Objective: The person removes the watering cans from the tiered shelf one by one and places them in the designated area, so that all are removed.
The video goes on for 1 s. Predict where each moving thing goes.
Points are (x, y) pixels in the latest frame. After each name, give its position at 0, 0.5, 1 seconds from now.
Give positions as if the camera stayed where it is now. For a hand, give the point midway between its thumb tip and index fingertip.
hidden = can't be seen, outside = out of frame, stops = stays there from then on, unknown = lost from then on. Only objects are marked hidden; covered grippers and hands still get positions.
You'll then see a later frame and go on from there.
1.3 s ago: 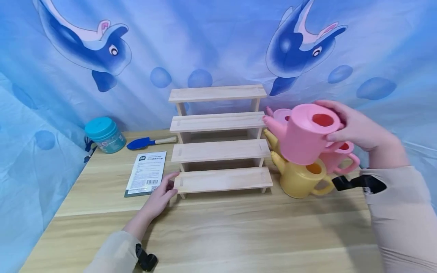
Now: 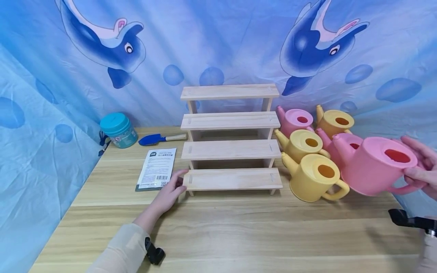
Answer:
pink watering can: (377, 166) (371, 179) hidden
right hand: (403, 153) (396, 169) unknown

